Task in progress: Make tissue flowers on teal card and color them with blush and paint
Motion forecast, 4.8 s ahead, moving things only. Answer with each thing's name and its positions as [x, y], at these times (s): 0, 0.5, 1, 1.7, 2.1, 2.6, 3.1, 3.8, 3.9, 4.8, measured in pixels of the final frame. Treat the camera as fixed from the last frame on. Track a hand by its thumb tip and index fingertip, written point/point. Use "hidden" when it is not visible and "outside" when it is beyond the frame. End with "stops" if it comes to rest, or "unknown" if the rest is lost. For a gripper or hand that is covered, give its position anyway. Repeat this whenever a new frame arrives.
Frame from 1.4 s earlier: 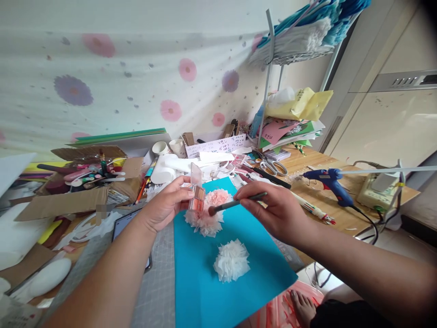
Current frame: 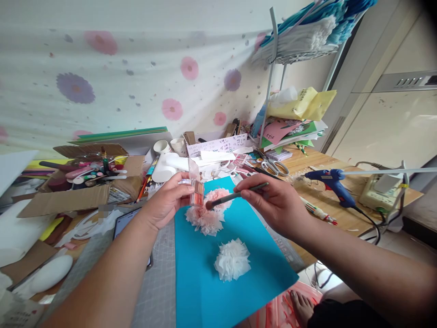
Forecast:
small clear-lidded blush palette: [197, 190] [197, 191] [195, 189] [193, 188] [206, 197] [207, 198] [203, 196] [201, 194] [202, 195] [204, 199]
green-handled makeup brush: [237, 195] [238, 195] [230, 192] [226, 202] [252, 192] [248, 196] [244, 198] [239, 200] [240, 197] [240, 203]
left hand: [199, 187]/[197, 178] [199, 187]/[197, 178] [197, 185]/[194, 177] [194, 184]/[192, 176] [208, 197]/[207, 185] [207, 196]/[207, 183] [206, 194]/[204, 182] [203, 191]/[201, 181] [205, 193]/[203, 182] [205, 196]/[206, 184]
right hand: [239, 196]/[237, 198] [242, 194]/[239, 196] [231, 196]/[227, 196] [229, 202]/[225, 202] [259, 187]/[257, 189] [257, 192]/[251, 191] [247, 195]/[243, 196] [244, 192]/[242, 194] [246, 192]/[243, 193] [246, 196]/[243, 197]

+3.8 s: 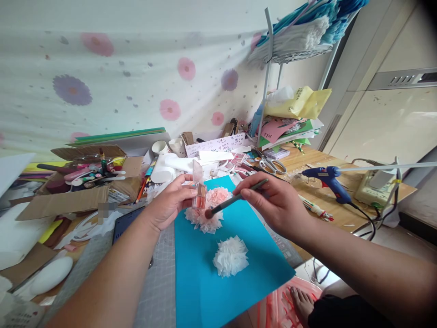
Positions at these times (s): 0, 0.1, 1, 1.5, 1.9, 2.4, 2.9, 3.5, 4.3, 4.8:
green-handled makeup brush: [236, 198] [237, 195] [237, 200] [232, 210] [234, 205] [223, 218] [234, 213] [238, 202] [232, 206] [241, 195]
right hand: [242, 190]/[239, 192] [243, 189]/[241, 191] [243, 193]/[240, 195] [238, 204]/[236, 205] [236, 209]/[233, 210] [229, 218]/[225, 220] [242, 205]/[239, 208] [246, 201]/[242, 201] [238, 204]/[234, 205] [246, 194]/[242, 194]

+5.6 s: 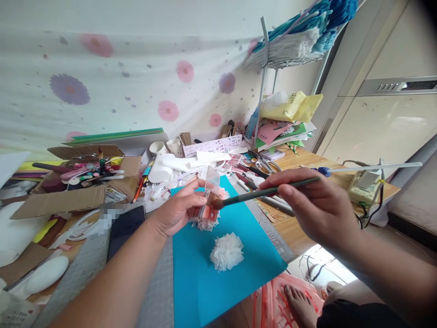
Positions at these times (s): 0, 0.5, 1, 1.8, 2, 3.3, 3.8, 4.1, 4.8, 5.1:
small clear-lidded blush palette: [209, 201] [224, 222] [221, 219] [222, 221] [221, 222] [221, 223] [220, 223] [219, 224] stops
green-handled makeup brush: [265, 191] [288, 228] [277, 241] [287, 248] [282, 255] [285, 242] [290, 248] [290, 253] [270, 260] [274, 261]
left hand: [207, 198]/[211, 186] [221, 218]/[228, 203] [218, 217]/[226, 200] [222, 220]/[227, 201] [221, 220]/[226, 200] [221, 222]/[227, 203] stops
right hand: [275, 190]/[269, 188] [302, 227]/[294, 224] [294, 249]/[283, 248] [291, 253]/[281, 255] [292, 254]/[280, 256] [294, 243]/[283, 247] [297, 248]/[283, 251] [297, 258]/[282, 260] [291, 262]/[276, 265] [291, 262]/[276, 268]

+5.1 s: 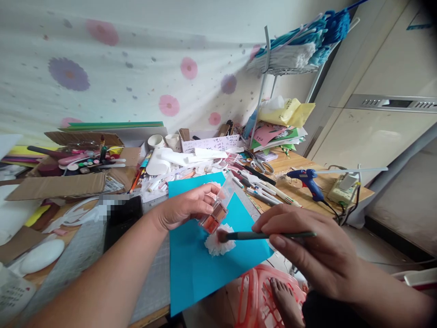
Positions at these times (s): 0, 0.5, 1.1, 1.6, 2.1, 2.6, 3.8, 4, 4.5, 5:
small clear-lidded blush palette: [216, 214] [212, 205] [212, 206] [213, 206] [212, 206] [211, 206] [212, 205] [212, 207] [219, 213] [217, 213]
green-handled makeup brush: [265, 235] [257, 232] [255, 229] [256, 233] [269, 219] [259, 217] [259, 209] [253, 222] [271, 213] [267, 216]
left hand: [218, 211]/[224, 196] [212, 202]/[218, 190] [212, 201]/[218, 190] [213, 203]/[218, 190] [213, 203]/[218, 190] [213, 202]/[217, 190] [212, 202]/[217, 190] [213, 203]/[219, 191] [220, 213]/[225, 194] [218, 211]/[224, 194]
right hand: [278, 236]/[266, 238] [267, 228]/[261, 230] [268, 222]/[261, 225] [265, 230]/[258, 231] [273, 219]/[268, 222] [263, 220]/[257, 222] [263, 201]/[261, 206] [262, 210]/[259, 215] [280, 209]/[273, 210] [274, 214]/[268, 215]

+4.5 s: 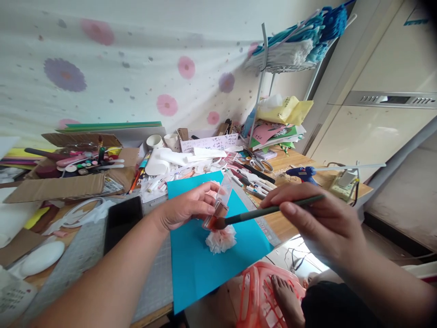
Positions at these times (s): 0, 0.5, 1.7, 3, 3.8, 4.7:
small clear-lidded blush palette: [217, 212] [216, 212] [215, 213] [214, 214] [214, 215] [207, 206]
green-handled makeup brush: [268, 210] [265, 214] [267, 219] [252, 226] [254, 227] [252, 219]
left hand: [218, 212]/[223, 193] [216, 210]/[222, 193] [217, 215]/[222, 197] [218, 216]/[221, 196] [217, 217]/[220, 196] [210, 205]/[213, 189]
right hand: [277, 206]/[270, 207] [271, 212]/[265, 212] [274, 221]/[266, 221] [260, 223]/[263, 223] [264, 227]/[260, 227] [259, 217]/[255, 217]

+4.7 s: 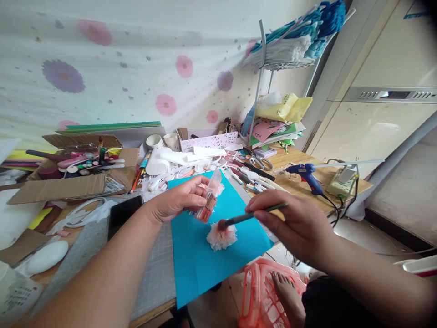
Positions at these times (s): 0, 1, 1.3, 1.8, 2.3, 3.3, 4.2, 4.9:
small clear-lidded blush palette: [208, 203] [211, 203] [210, 203] [209, 202] [209, 203] [173, 198] [263, 246] hidden
green-handled makeup brush: [253, 215] [261, 222] [262, 224] [266, 209] [253, 200] [322, 175] [277, 257] hidden
left hand: [211, 202]/[214, 187] [211, 203]/[215, 188] [211, 203]/[215, 188] [211, 203]/[216, 187] [210, 203]/[216, 186] [167, 195]/[167, 190] [267, 250]/[257, 233] unknown
right hand: [259, 213]/[255, 213] [265, 221]/[260, 223] [264, 225]/[259, 226] [269, 211]/[266, 214] [259, 195]/[254, 197] [341, 161]/[328, 168] [284, 255]/[278, 257] [248, 153]/[249, 149]

